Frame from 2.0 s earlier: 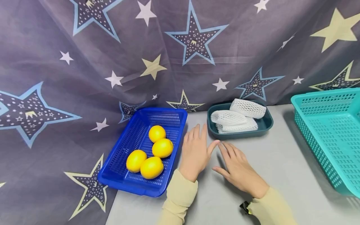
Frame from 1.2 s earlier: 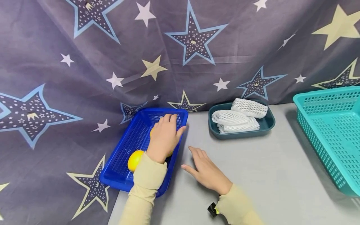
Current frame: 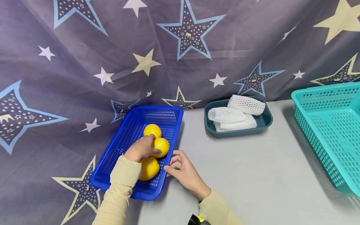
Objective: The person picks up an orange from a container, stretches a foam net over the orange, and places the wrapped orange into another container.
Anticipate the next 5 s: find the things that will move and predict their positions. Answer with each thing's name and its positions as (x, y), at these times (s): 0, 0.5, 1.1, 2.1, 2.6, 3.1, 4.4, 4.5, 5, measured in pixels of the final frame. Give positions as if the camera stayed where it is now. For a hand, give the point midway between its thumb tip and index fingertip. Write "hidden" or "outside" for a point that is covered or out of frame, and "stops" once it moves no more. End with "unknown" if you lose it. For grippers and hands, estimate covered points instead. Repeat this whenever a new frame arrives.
orange: (160, 148) (161, 148) (161, 148) (159, 140) (162, 136) (172, 142) (186, 143) (188, 142) (205, 142)
left hand: (154, 144) (157, 144) (159, 145) (156, 136) (159, 134) (170, 140) (181, 139) (183, 139) (195, 139)
right hand: (163, 159) (162, 159) (162, 159) (162, 160) (165, 158) (173, 148) (184, 144) (186, 144) (202, 143)

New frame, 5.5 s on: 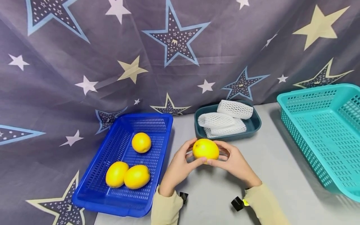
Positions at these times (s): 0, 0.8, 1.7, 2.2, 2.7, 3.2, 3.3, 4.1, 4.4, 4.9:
orange: (206, 151) (214, 159) (220, 160) stops
left hand: (196, 147) (210, 155) (215, 158) stops
right hand: (204, 150) (210, 158) (217, 159) (219, 159) (225, 138) (221, 121) (220, 120) (217, 124) (223, 119) (226, 120)

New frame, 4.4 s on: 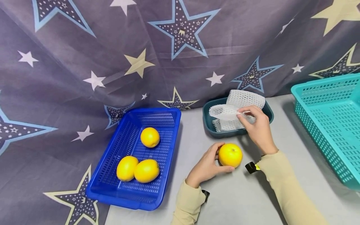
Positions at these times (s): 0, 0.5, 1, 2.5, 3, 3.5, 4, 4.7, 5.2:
white foam net: (227, 112) (229, 111) (226, 124) (237, 142) (240, 155) (242, 163) (246, 157) (234, 144) (232, 147)
left hand: (225, 154) (225, 154) (218, 138) (219, 139) (217, 139) (216, 140) (222, 143) (216, 138) (218, 144)
right hand: (233, 114) (237, 114) (231, 132) (228, 134) (225, 140) (226, 138) (231, 133) (233, 136) (234, 137)

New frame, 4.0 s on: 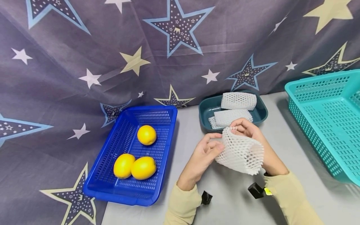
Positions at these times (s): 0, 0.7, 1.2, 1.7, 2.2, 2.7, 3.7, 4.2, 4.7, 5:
white foam net: (240, 153) (229, 141) (227, 144) (226, 147) (226, 151) (226, 153) (226, 153) (225, 152) (224, 150) (224, 149)
left hand: (217, 140) (211, 135) (214, 141) (212, 146) (212, 151) (211, 155) (216, 150) stops
right hand: (226, 130) (228, 132) (229, 134) (229, 137) (231, 141) (230, 144) (228, 142) (226, 146) (218, 147) (216, 146)

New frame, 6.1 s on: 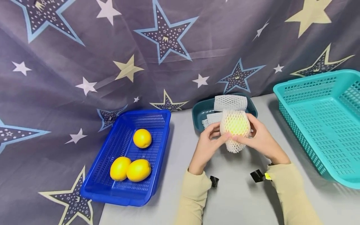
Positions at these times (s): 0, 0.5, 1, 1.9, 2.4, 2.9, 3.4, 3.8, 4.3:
orange: (236, 125) (251, 119) (276, 103) (317, 80) (314, 86) (312, 100) (308, 106) stops
white foam net: (235, 129) (249, 123) (273, 104) (311, 83) (310, 89) (310, 103) (307, 108) stops
left hand: (222, 128) (234, 125) (261, 137) (304, 149) (308, 151) (307, 151) (307, 151) (305, 151) (272, 148)
right hand: (229, 125) (242, 117) (265, 100) (307, 81) (306, 88) (310, 100) (303, 111) (302, 93) (277, 102)

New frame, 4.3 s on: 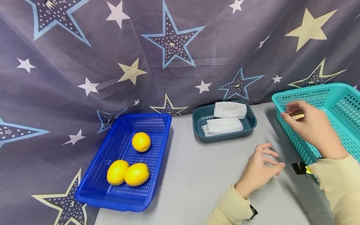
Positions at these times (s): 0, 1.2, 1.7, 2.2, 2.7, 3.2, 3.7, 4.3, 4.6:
orange: (141, 142) (141, 142) (141, 142) (141, 142) (141, 142) (141, 142) (144, 140) (144, 137) (144, 129)
left hand: (272, 153) (215, 141) (198, 123) (161, 113) (142, 119) (136, 128) (141, 137) (141, 136) (140, 128)
right hand: (277, 110) (217, 153) (189, 160) (168, 162) (159, 158) (156, 161) stops

